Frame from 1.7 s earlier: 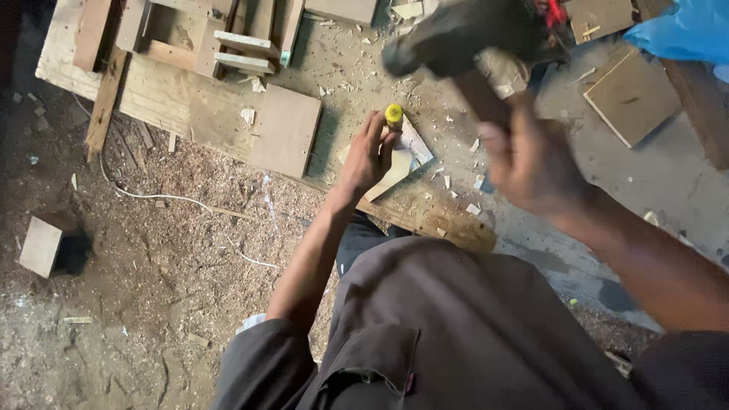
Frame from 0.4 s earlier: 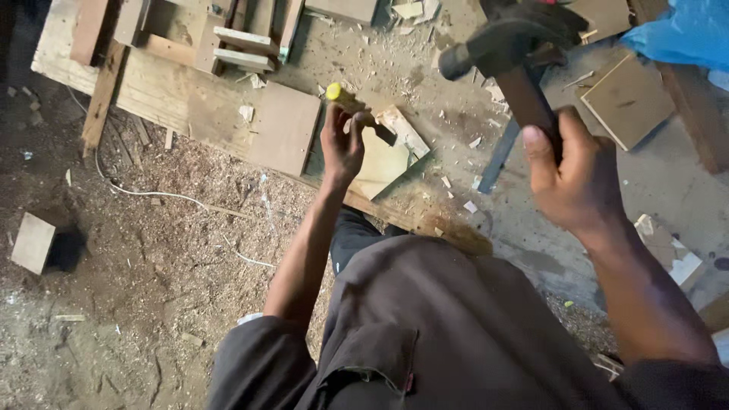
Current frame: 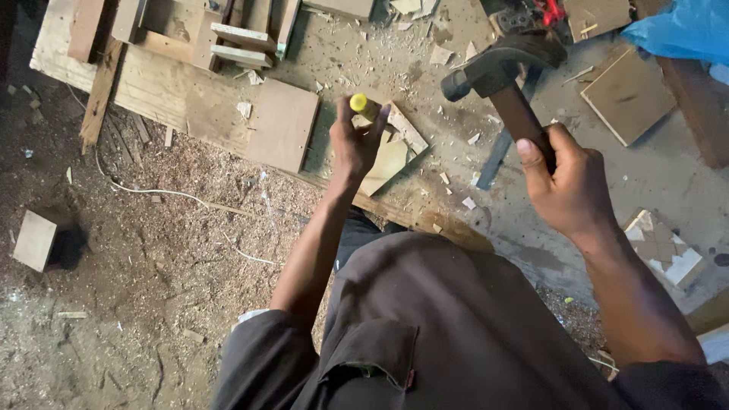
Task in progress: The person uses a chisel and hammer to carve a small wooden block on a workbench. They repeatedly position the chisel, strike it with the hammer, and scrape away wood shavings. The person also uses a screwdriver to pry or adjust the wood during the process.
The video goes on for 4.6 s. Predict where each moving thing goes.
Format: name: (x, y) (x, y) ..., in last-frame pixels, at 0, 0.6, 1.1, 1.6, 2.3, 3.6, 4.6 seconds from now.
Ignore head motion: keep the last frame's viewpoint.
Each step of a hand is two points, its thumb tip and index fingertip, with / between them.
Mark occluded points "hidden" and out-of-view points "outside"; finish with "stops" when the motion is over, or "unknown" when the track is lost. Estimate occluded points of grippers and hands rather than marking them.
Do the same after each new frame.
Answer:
claw hammer with dark wooden handle: (513, 108) (499, 109) (444, 104) (466, 96) (517, 88) (473, 121) (505, 197)
yellow-handled chisel: (370, 113) (393, 108) (397, 115) (400, 108) (379, 108) (406, 120) (368, 120)
left hand: (384, 109)/(366, 102) (410, 109)/(388, 105) (411, 122)/(402, 111) (414, 122)/(404, 106) (396, 106)/(387, 106) (420, 128)/(411, 114) (372, 108)/(367, 110)
right hand: (520, 143)/(540, 158) (507, 141)/(528, 151) (466, 121)/(485, 104) (488, 129)/(507, 124) (524, 128)/(548, 133) (491, 146)/(511, 137) (497, 216)/(496, 231)

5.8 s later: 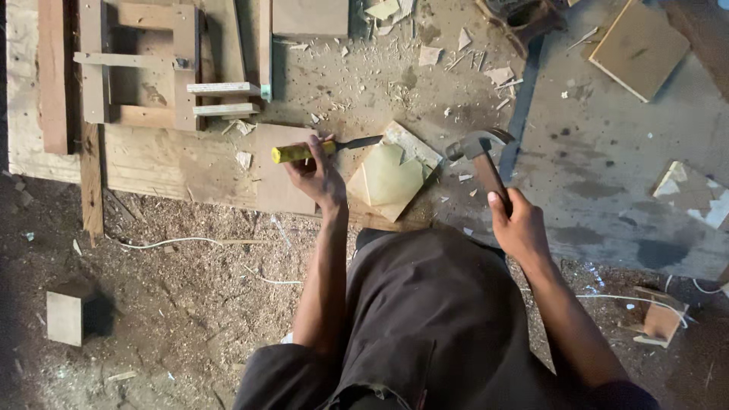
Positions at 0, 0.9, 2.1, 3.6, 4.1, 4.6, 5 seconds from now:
claw hammer with dark wooden handle: (489, 179) (504, 159) (504, 173) stops
yellow-handled chisel: (326, 147) (385, 122) (491, 194) (522, 161) (480, 133) (492, 120) (457, 169)
small square wooden block with pale laminate: (394, 171) (394, 171) (408, 155) (410, 158) (416, 167) (386, 179) (369, 157)
left hand: (312, 139)/(304, 142) (402, 121)/(391, 108) (434, 180)/(374, 128) (399, 134)/(388, 120) (408, 148)/(400, 133) (407, 136)/(403, 105) (376, 151)/(364, 118)
right hand: (491, 194)/(500, 201) (500, 178)/(507, 186) (472, 181)/(481, 176) (540, 151)/(564, 142) (494, 125)/(535, 103) (512, 114)/(541, 109) (486, 181)/(488, 177)

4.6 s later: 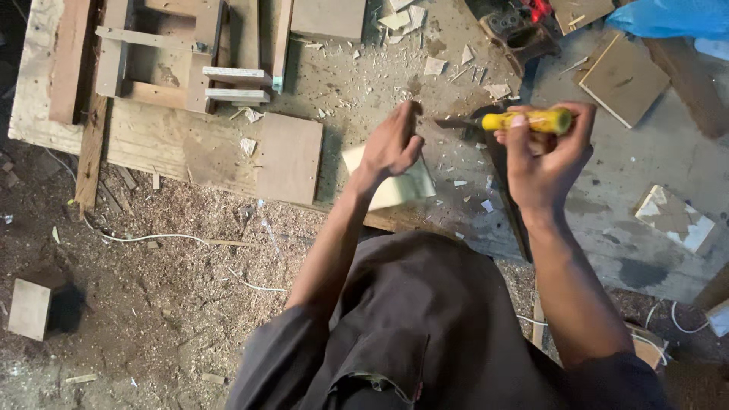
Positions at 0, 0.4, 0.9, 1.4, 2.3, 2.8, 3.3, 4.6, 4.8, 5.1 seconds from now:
yellow-handled chisel: (501, 122) (459, 177) (441, 198) (440, 190) (438, 188) (437, 189) (436, 188) (446, 174) (439, 179) (438, 179)
small square wooden block with pale laminate: (393, 177) (377, 157) (387, 143) (387, 141) (386, 140) (388, 142) (385, 141) (388, 136) stops
left hand: (415, 139)/(414, 110) (383, 153)/(375, 120) (393, 127)/(393, 101) (397, 130)/(399, 101) (393, 134)/(397, 106) stops
right hand: (521, 116)/(547, 114) (486, 190)/(488, 188) (440, 214)/(447, 192) (445, 214)/(443, 192) (444, 214)/(441, 189) (443, 215)/(439, 189) (454, 218)/(440, 191) (468, 198)/(447, 176) (458, 206)/(441, 182) (458, 210)/(441, 184)

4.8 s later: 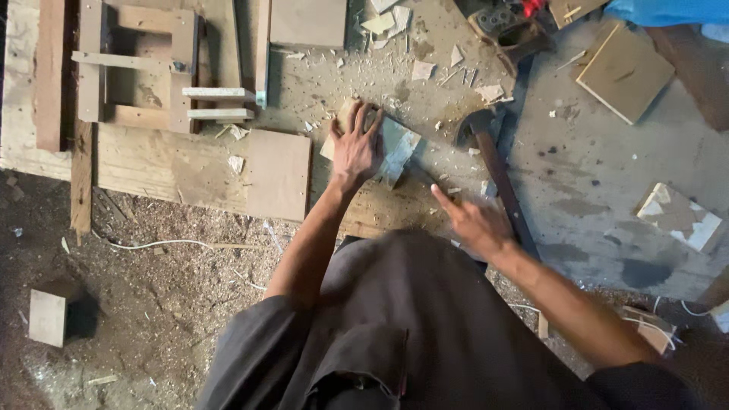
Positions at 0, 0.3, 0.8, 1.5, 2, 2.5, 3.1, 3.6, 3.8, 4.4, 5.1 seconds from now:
yellow-handled chisel: (433, 184) (432, 186) (429, 186) (432, 180) (429, 179) (427, 176) (423, 175) (417, 171) (417, 180) (409, 172) (412, 170)
small square wooden block with pale laminate: (375, 142) (375, 142) (372, 141) (372, 143) (369, 138) stops
left hand: (379, 138)/(381, 109) (377, 138)/(381, 109) (374, 136)/(376, 106) (375, 134)/(378, 105) (369, 130)/(374, 101) (367, 131)/(374, 99) (366, 131)/(368, 100) (360, 128)/(351, 99) (363, 130)/(352, 102) (370, 134)/(360, 103) (369, 135)/(355, 102)
right hand: (454, 212)/(435, 188) (454, 216)/(434, 191) (438, 212)/(431, 184) (460, 204)/(435, 184) (453, 206)/(431, 182) (443, 202)/(430, 177) (445, 206)/(424, 181) (422, 199)/(420, 171) (421, 203)/(420, 176) (415, 199)/(415, 174) (414, 200)/(414, 176)

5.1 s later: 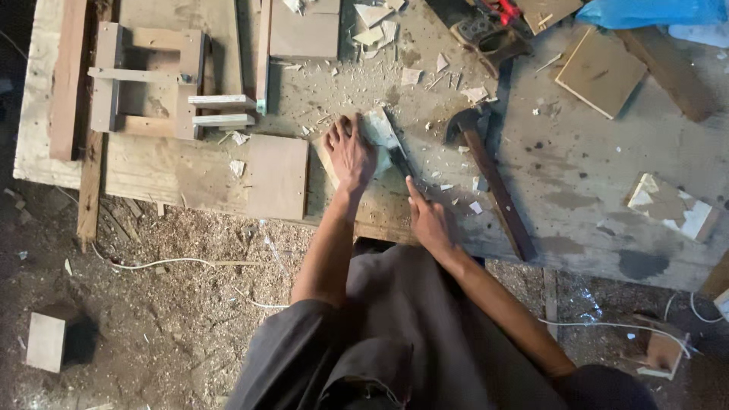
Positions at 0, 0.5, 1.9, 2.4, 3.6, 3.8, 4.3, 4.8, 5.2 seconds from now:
yellow-handled chisel: (408, 175) (408, 169) (407, 160) (400, 171) (407, 169) (403, 168) (408, 165) (408, 167) (404, 162)
right hand: (411, 204)/(411, 180) (411, 193)/(409, 170) (411, 186)/(409, 162) (403, 190)/(401, 169) (412, 195)/(408, 170) (403, 190)/(402, 166) (413, 196)/(411, 174) (410, 192)/(408, 169) (405, 187)/(404, 164)

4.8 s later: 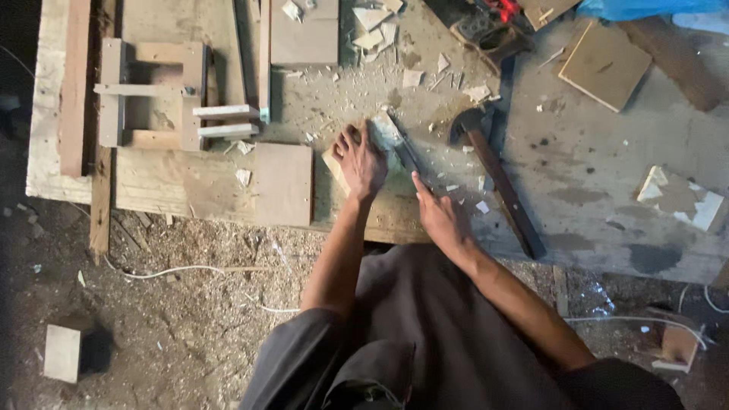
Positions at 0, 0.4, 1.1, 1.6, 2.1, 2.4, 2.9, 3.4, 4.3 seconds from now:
yellow-handled chisel: (413, 171) (410, 166) (415, 167) (425, 173) (422, 172) (419, 172) (424, 193) (425, 189) (438, 183)
small square wooden block with pale laminate: (370, 155) (371, 155) (370, 153) (372, 155) (371, 155) (372, 156) (370, 157) (374, 159) (391, 164)
left hand: (376, 150)/(363, 122) (379, 151)/(363, 120) (374, 144)/(361, 116) (379, 148)/(376, 120) (379, 153)/(377, 122) (375, 152)/(373, 123) (377, 149)/(372, 121) (382, 149)/(378, 123) (412, 171)/(406, 141)
right hand: (417, 196)/(414, 173) (411, 191)/(409, 168) (419, 184)/(417, 164) (433, 199)/(428, 175) (426, 197)/(423, 175) (419, 196)/(418, 172) (423, 212)/(430, 190) (430, 203)/(433, 183) (449, 204)/(462, 183)

